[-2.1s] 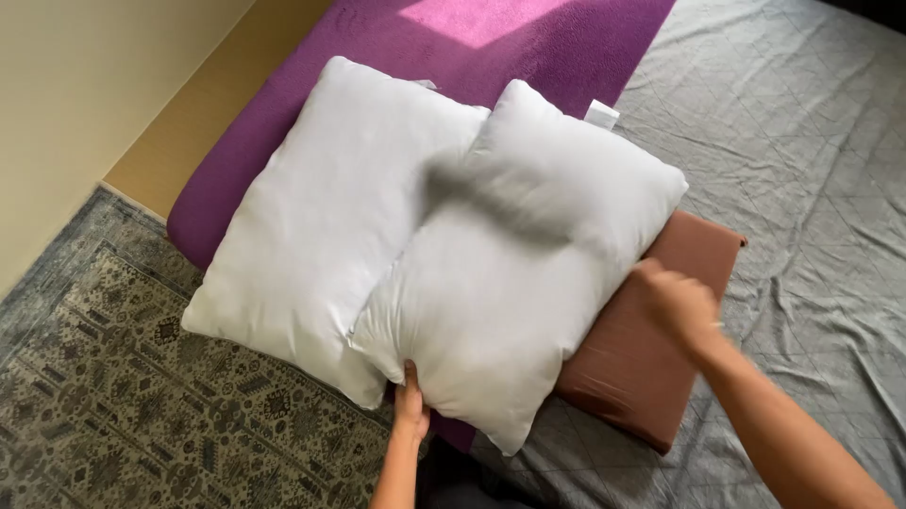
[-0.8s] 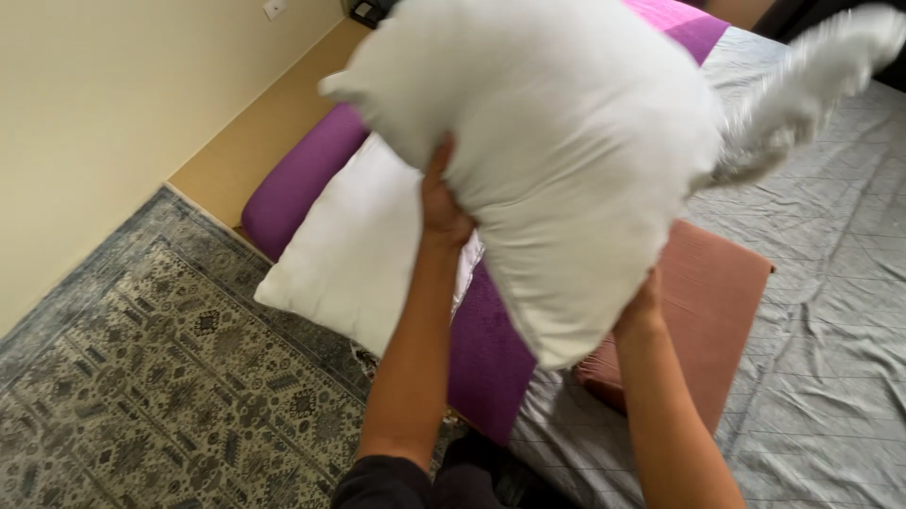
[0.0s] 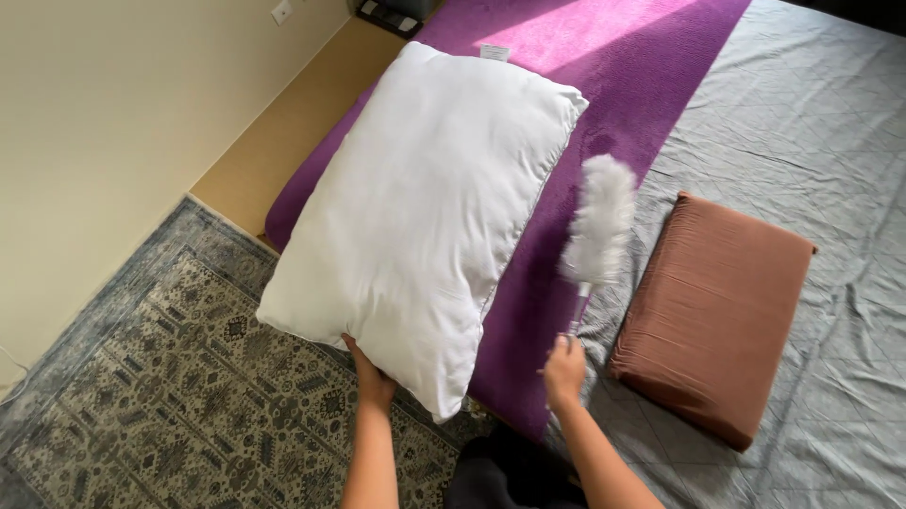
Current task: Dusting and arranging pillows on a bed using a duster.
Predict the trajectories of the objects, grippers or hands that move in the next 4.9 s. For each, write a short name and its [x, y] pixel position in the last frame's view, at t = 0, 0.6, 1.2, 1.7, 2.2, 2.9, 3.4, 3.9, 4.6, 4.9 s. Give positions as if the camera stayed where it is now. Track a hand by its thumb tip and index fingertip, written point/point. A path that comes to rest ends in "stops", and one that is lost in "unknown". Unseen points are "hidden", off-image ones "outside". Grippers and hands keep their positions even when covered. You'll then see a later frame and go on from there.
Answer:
white pillow: [418, 219] [430, 213] [452, 208] [356, 176] [456, 235] [723, 390] stops
flat brown pillow: [715, 314] [715, 314] [715, 314] [715, 314] [715, 314] [715, 314] [830, 344] [864, 388] [875, 468] [889, 434]
fluffy duster: [597, 240] [664, 285] [664, 285] [664, 285] [664, 285] [701, 295] [861, 390] [855, 504] outside [818, 430]
left hand: [336, 329]/[360, 321] [248, 275]/[270, 278] [323, 296]/[332, 297] unknown
right hand: [561, 335]/[558, 337] [568, 337]/[575, 329] [458, 282]/[473, 286] [412, 270]/[436, 271] [465, 377]/[471, 375] [618, 403]/[622, 396] outside outside outside outside

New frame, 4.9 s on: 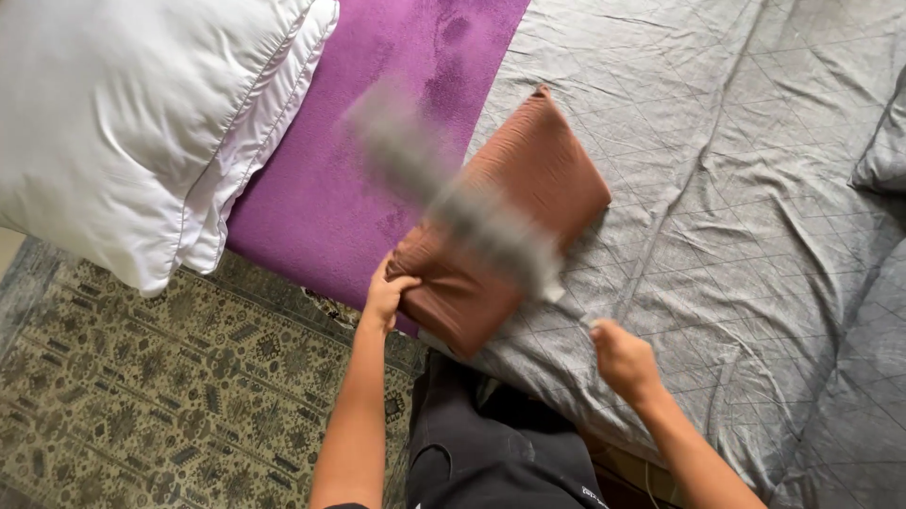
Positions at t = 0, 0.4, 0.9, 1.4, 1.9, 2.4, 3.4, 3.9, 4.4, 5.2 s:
flat brown pillow: [512, 198] [496, 204] [467, 224] [455, 210] [496, 246] [539, 308] [496, 283] [507, 274] [517, 273] [465, 214]
fluffy duster: [474, 215] [464, 252] [570, 186] [571, 173] [613, 154] [685, 270] [573, 244] [637, 234] [698, 226] [603, 253]
left hand: [418, 278]/[403, 249] [422, 296]/[428, 301] [405, 289]/[437, 286] [438, 274]/[394, 250] [418, 298]/[400, 273] [463, 315]/[472, 311] [428, 304]/[412, 280] [422, 322]/[410, 293] [402, 299]/[402, 284] [444, 211]/[414, 175]
right hand: [604, 324]/[603, 328] [565, 350]/[574, 361] [604, 316]/[607, 336] [607, 315]/[604, 335] [626, 331]/[620, 347] [674, 391]/[665, 408] [605, 351]/[602, 361] [645, 350]/[640, 362] [696, 373]/[686, 390] [615, 370]/[603, 392]

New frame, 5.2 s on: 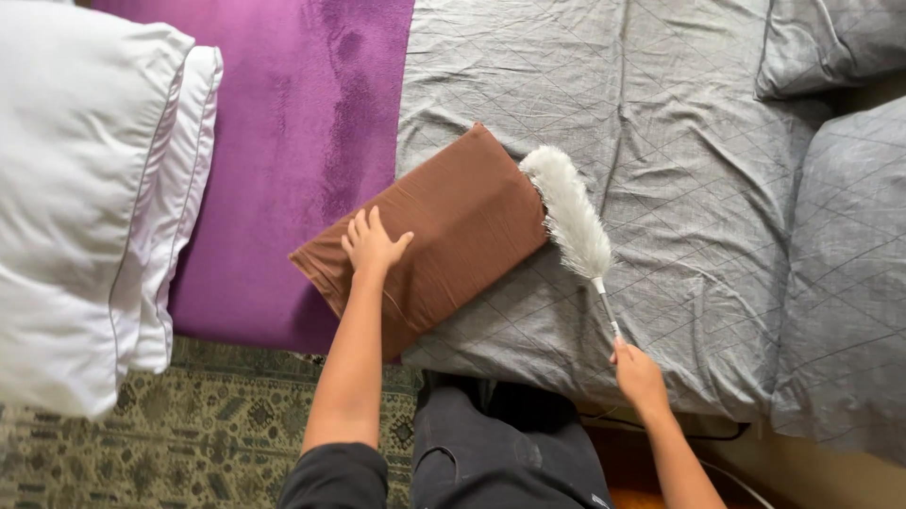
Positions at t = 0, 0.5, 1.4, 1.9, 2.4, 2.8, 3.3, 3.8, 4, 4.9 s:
flat brown pillow: [432, 233] [444, 252] [399, 127] [426, 203] [415, 214] [426, 205] [269, 217] [267, 231] [282, 201] [385, 119]
fluffy duster: [575, 229] [557, 237] [645, 164] [599, 243] [457, 188] [607, 207] [503, 163] [462, 227] [467, 221] [511, 137]
left hand: [409, 236]/[369, 209] [456, 209]/[430, 202] [366, 203]/[348, 190] [345, 304]/[326, 284] [367, 274]/[354, 289] [363, 271]/[373, 270] [273, 305]/[301, 293] [298, 303]/[320, 306] [319, 262]/[342, 258] [342, 179]/[339, 183]
right hand: [620, 341]/[616, 365] [581, 355]/[576, 380] [662, 318]/[648, 345] [650, 355]/[645, 363] [539, 326]/[543, 337] [593, 311]/[594, 326] [498, 277]/[495, 296] [490, 328]/[490, 347] [494, 325]/[490, 344] [483, 212]/[498, 211]

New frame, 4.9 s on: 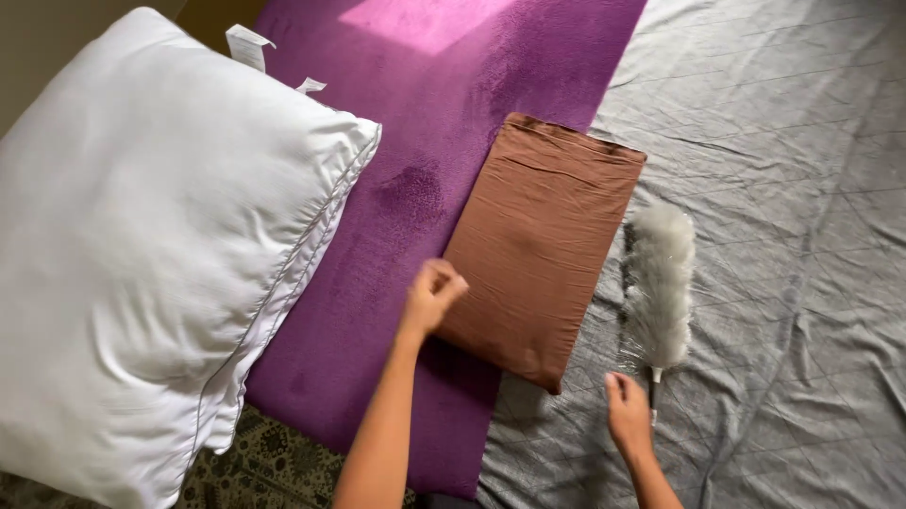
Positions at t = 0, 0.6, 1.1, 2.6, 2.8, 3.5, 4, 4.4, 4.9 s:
flat brown pillow: [538, 247] [470, 75] [438, 155] stops
fluffy duster: [660, 304] [660, 304] [660, 304] [660, 304] [660, 304] [660, 304] [660, 304] [681, 426] [573, 498]
grey patterned pillow: hidden hidden hidden outside outside [846, 501] [559, 363] [571, 385] [625, 419]
left hand: [469, 300]/[456, 290] [452, 144]/[444, 139] [460, 183]/[438, 179] outside outside outside/[526, 437] [420, 471]/[405, 454] [439, 486]/[437, 472] outside/[482, 483]
right hand: [603, 378]/[614, 373] [562, 163]/[598, 134] [582, 311]/[585, 297] outside outside outside [631, 457]/[656, 449] [671, 457]/[687, 447] outside

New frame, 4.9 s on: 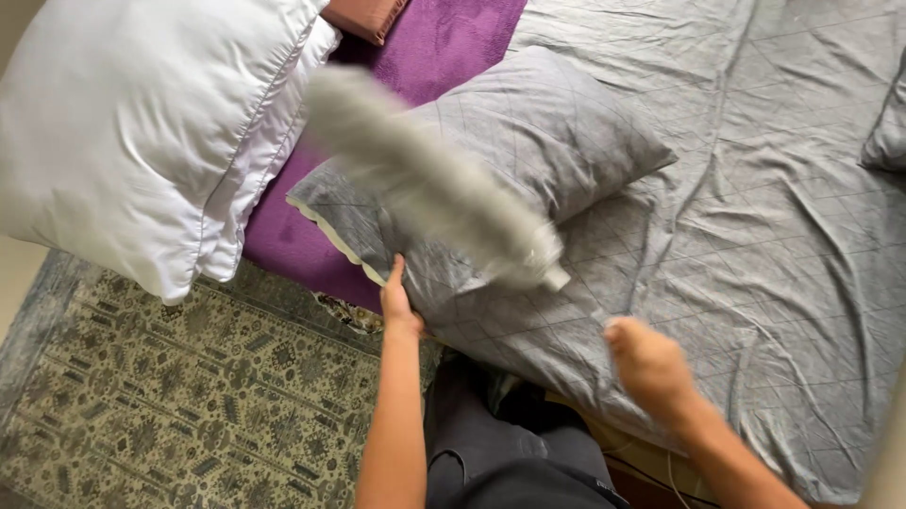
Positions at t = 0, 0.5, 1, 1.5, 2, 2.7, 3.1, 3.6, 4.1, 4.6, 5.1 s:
fluffy duster: [453, 198] [587, 162] [687, 178] [550, 184] [325, 249] [335, 164] [578, 123] [319, 418] [440, 236] [674, 158] [646, 185]
grey patterned pillow: [503, 156] [471, 193] [483, 206] [484, 218] [485, 203] [473, 220] [462, 222] [467, 183] [470, 183] [471, 211] [473, 219]
left hand: [398, 257]/[413, 258] [395, 276]/[412, 276] [399, 315]/[405, 332] [401, 321]/[405, 336] [328, 242]/[343, 252] [333, 265]/[350, 257] [350, 281]/[349, 282] [370, 257]/[403, 254] [377, 289]/[402, 286] [403, 325]/[403, 336] [402, 322]/[407, 339]
right hand: [615, 329]/[612, 335] [606, 307]/[602, 316] [663, 276]/[660, 290] [609, 283]/[609, 285] [473, 329]/[466, 311] [480, 272]/[472, 262] [582, 242]/[586, 241] [523, 387]/[527, 380] [571, 350]/[567, 352] [624, 303]/[621, 307] [651, 288]/[650, 288]

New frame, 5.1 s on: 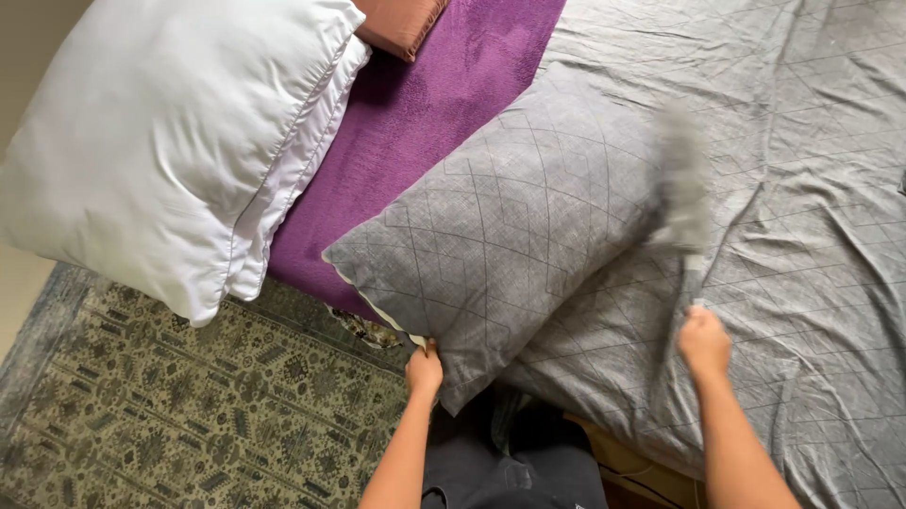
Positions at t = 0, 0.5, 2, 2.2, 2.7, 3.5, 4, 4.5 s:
fluffy duster: [684, 205] [301, 385] [376, 269] [413, 258] [548, 214] [483, 318] [533, 192] [593, 72]
grey patterned pillow: [503, 233] [506, 236] [497, 233] [507, 232] [494, 243] [493, 207] [477, 245] [504, 250]
left hand: [428, 339]/[431, 355] [339, 270]/[343, 284] [338, 278]/[330, 286] [344, 271]/[349, 290] [457, 355]/[452, 361] [412, 335]/[434, 323] [437, 380]/[434, 399] [442, 381]/[432, 400]
right hand: [691, 312]/[687, 310] [520, 364]/[515, 354] [525, 348]/[526, 345] [550, 323]/[549, 319] [599, 354]/[596, 364] [626, 368]/[630, 369] [644, 300]/[645, 308] [628, 209]/[629, 223]

